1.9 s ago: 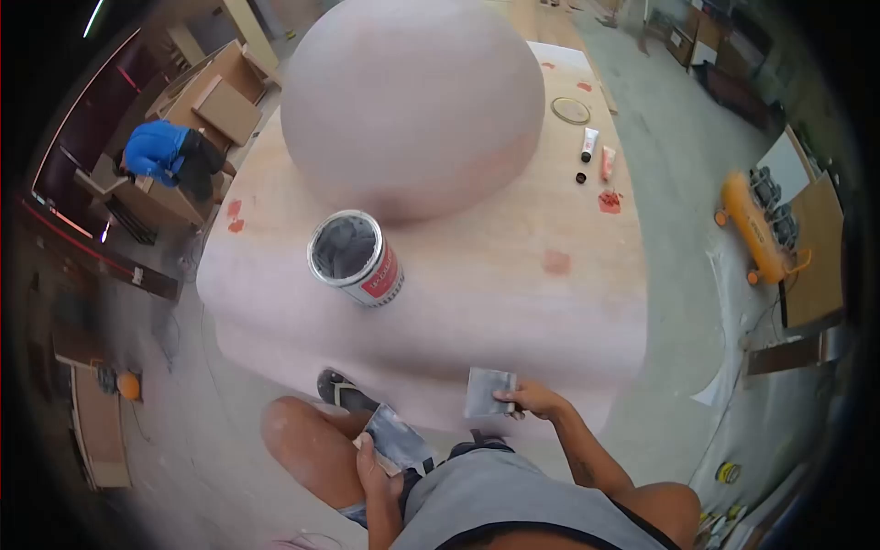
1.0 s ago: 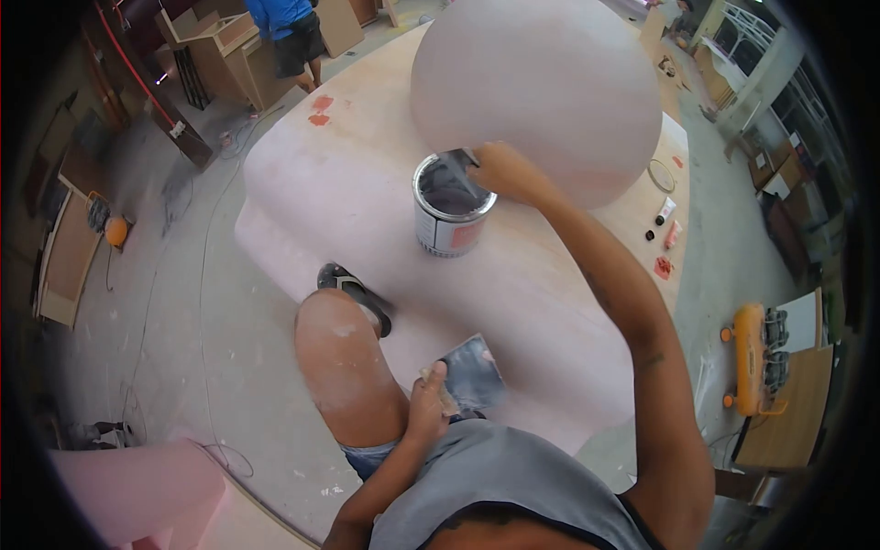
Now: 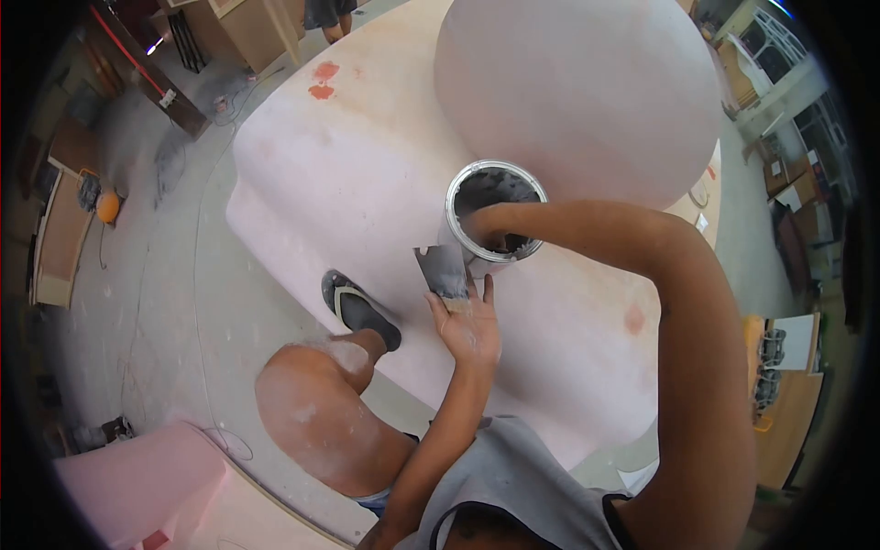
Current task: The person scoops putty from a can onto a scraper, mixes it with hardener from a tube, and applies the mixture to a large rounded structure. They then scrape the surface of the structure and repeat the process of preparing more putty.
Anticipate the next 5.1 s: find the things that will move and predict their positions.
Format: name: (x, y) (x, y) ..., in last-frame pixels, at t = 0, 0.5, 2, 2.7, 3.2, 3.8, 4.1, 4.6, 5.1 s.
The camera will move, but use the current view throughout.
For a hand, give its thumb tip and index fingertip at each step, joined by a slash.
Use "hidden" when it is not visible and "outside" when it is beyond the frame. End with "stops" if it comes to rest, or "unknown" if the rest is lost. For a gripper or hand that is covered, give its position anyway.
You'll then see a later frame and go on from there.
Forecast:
metal scraper with pale wooden handle: (444, 275) (450, 271) (453, 299) (566, 347) (614, 402) (644, 445) (647, 435) (663, 449) (655, 445)
metal scraper with dark handle: hidden hidden (531, 201) (629, 372) (667, 376) (667, 418) (683, 445) (694, 413) (776, 384)
left hand: (426, 292)/(443, 261) (429, 292)/(444, 263) (412, 301)/(426, 288) (531, 326)/(552, 308) (593, 379)/(618, 360) (637, 427)/(652, 412) (637, 417)/(652, 405) (660, 430)/(674, 415) (641, 427)/(657, 416)
right hand: (473, 250)/(461, 254) (485, 242)/(476, 236) (559, 217)/(537, 190) (624, 384)/(633, 401) (652, 395)/(656, 403) (657, 422)/(673, 405) (668, 450)/(703, 457) (669, 423)/(697, 400) (763, 396)/(782, 376)

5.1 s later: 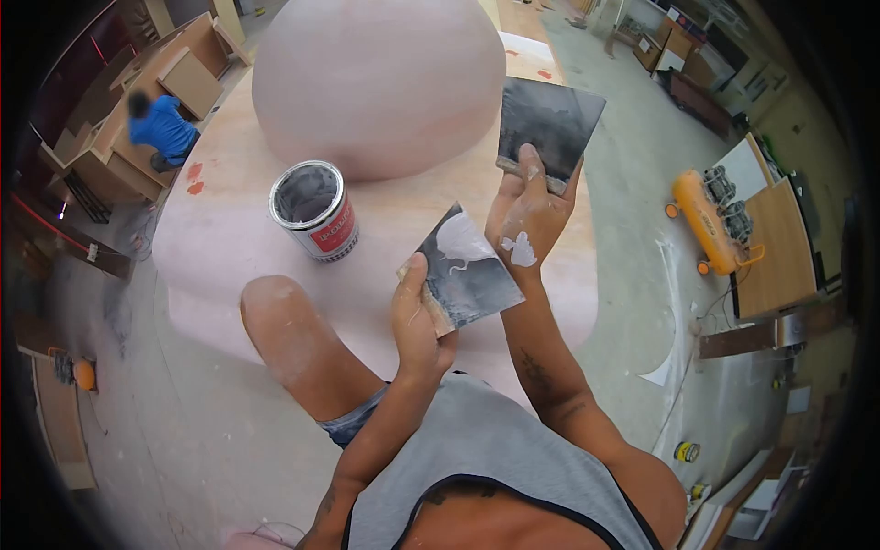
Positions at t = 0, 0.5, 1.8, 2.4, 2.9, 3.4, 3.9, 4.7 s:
metal scraper with pale wooden handle: (463, 272) (460, 274) (458, 285) (452, 300) (453, 295) (425, 290) (417, 285) (467, 285)
metal scraper with dark handle: (547, 131) (527, 142) (557, 152) (569, 149) (545, 159) (549, 179) (512, 229) (519, 283)
left hand: (413, 257)/(437, 244) (411, 258)/(438, 243) (405, 283)/(425, 263) (397, 299)/(415, 277) (400, 296)/(420, 278) (372, 287)/(394, 269) (426, 284)/(434, 297) (419, 268)/(443, 264)
right hand: (526, 147)/(562, 123) (507, 161)/(538, 138) (531, 172)/(568, 141) (544, 167)/(581, 143) (526, 183)/(558, 137) (537, 204)/(559, 167) (536, 215)/(524, 211) (517, 305)/(524, 279)

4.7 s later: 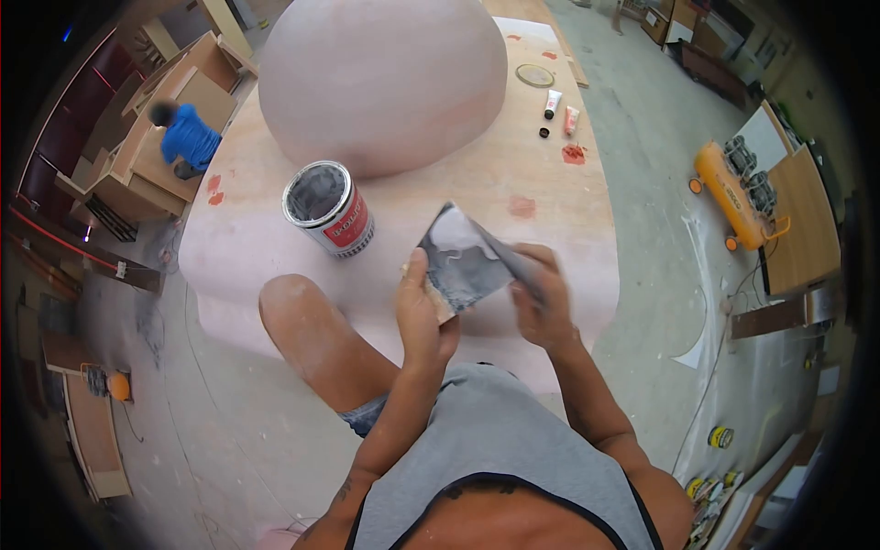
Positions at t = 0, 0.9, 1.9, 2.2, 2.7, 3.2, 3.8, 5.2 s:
metal scraper with pale wooden handle: (461, 264) (575, 330) (617, 291) (597, 257) (553, 250) (530, 278) (477, 282) (540, 256)
metal scraper with dark handle: (509, 258) (639, 279) (627, 270) (624, 268) (622, 269) (586, 216) (580, 159) (630, 232)
left hand: (411, 250)/(436, 245) (555, 332)/(550, 313) (588, 257)/(605, 256) (572, 233)/(589, 234) (525, 225)/(546, 228) (503, 264)/(515, 283) (452, 271)/(459, 276) (517, 229)/(538, 234)
right hand: (510, 282)/(511, 253) (665, 272)/(652, 261) (615, 282)/(615, 258) (610, 270)/(611, 243) (632, 261)/(629, 241) (586, 219)/(584, 202) (585, 170)/(581, 156) (639, 265)/(615, 251)

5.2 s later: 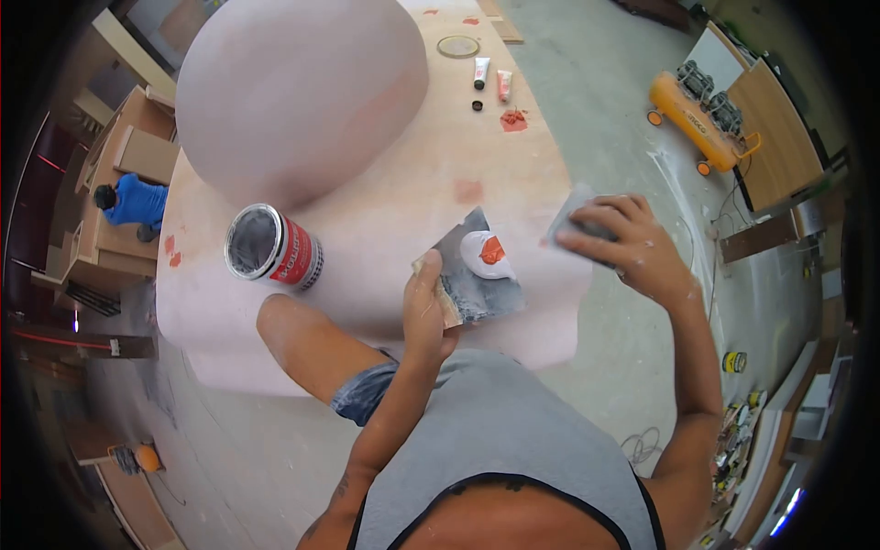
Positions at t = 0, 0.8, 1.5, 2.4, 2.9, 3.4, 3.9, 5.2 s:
metal scraper with pale wooden handle: (473, 272) (495, 303) (487, 299) (448, 300) (441, 301) (443, 305) (452, 281) (449, 315)
metal scraper with dark handle: (576, 220) (613, 233) (538, 301) (507, 290) (506, 274) (487, 274) (518, 299) (511, 294)
left hand: (439, 249)/(466, 247) (493, 309)/(488, 299) (439, 269)/(474, 261) (411, 277)/(438, 286) (407, 282)/(429, 295) (397, 287)/(430, 270) (416, 293)/(431, 271) (414, 290)/(433, 312)
right hand: (594, 256)/(560, 248) (634, 229)/(623, 211) (500, 321)/(509, 304) (550, 325)/(516, 309) (533, 307)/(504, 293) (507, 304)/(484, 273) (536, 296)/(534, 276) (552, 328)/(514, 323)

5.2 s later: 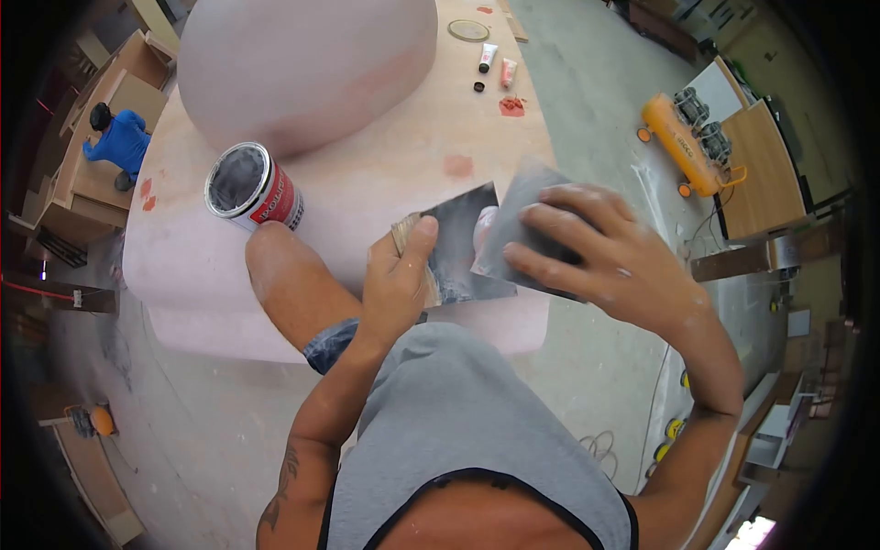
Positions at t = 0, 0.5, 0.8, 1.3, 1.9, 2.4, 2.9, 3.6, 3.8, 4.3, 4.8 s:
metal scraper with pale wooden handle: (457, 250) (460, 242) (476, 261) (489, 250) (494, 252) (506, 254) (676, 294) (580, 270) (552, 270) (528, 283) (513, 288)
metal scraper with dark handle: (529, 227) (542, 244) (539, 217) (585, 221) (609, 230) (623, 238) (712, 355) (533, 350) (542, 346) (545, 345) (549, 349)
left hand: (424, 219)/(439, 248) (423, 208)/(455, 207) (435, 222)/(469, 223) (450, 217)/(468, 243) (457, 215)/(482, 233) (469, 215)/(492, 232) (685, 259)/(675, 274) (586, 247)/(584, 252) (558, 246)/(553, 252) (529, 259)/(529, 265) (515, 264)/(516, 271)
right hand: (565, 267)/(532, 253) (557, 286)/(535, 261) (573, 248)/(538, 210) (603, 261)/(574, 228) (615, 278)/(596, 248) (625, 280)/(609, 259) (718, 378)/(717, 351) (533, 357)/(541, 347) (543, 353)/(547, 343) stops

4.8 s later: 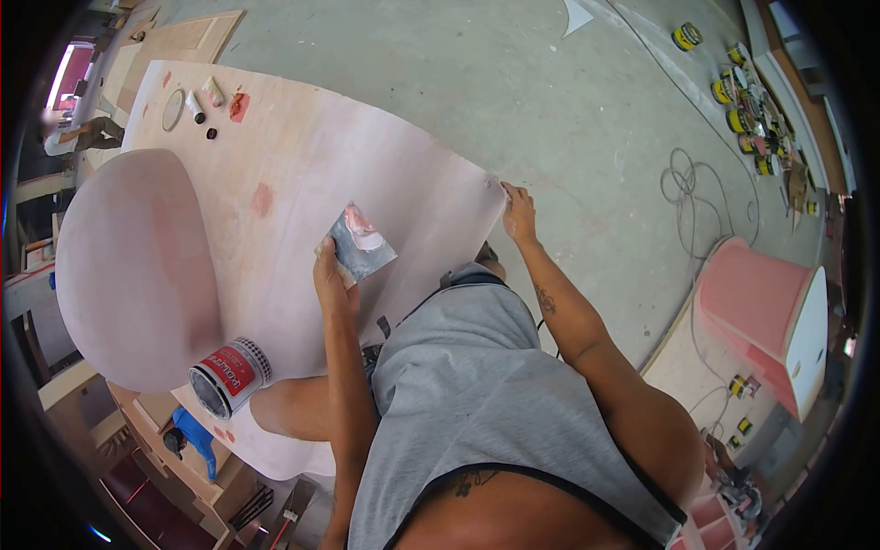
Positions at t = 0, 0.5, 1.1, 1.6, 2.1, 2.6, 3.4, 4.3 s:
metal scraper with pale wooden handle: (357, 246) (360, 248) (410, 243) (407, 253) (377, 271) (329, 285) (223, 333) (226, 385)
metal scraper with dark handle: (506, 190) (510, 197) (499, 192) (480, 204) (488, 198) (349, 268) (287, 264) (255, 291)
left hand: (326, 239)/(344, 230) (328, 241)/(344, 234) (378, 235)/(393, 233) (361, 239)/(386, 227) (335, 267)/(353, 256) (289, 287)/(306, 265) (201, 355)/(208, 327) (199, 384)/(202, 358)
right hand: (511, 202)/(504, 183) (510, 203)/(511, 185) (509, 208)/(494, 185) (514, 218)/(468, 206) (503, 212)/(485, 192) (376, 291)/(320, 284) (279, 235)/(284, 247) (288, 289)/(227, 302)

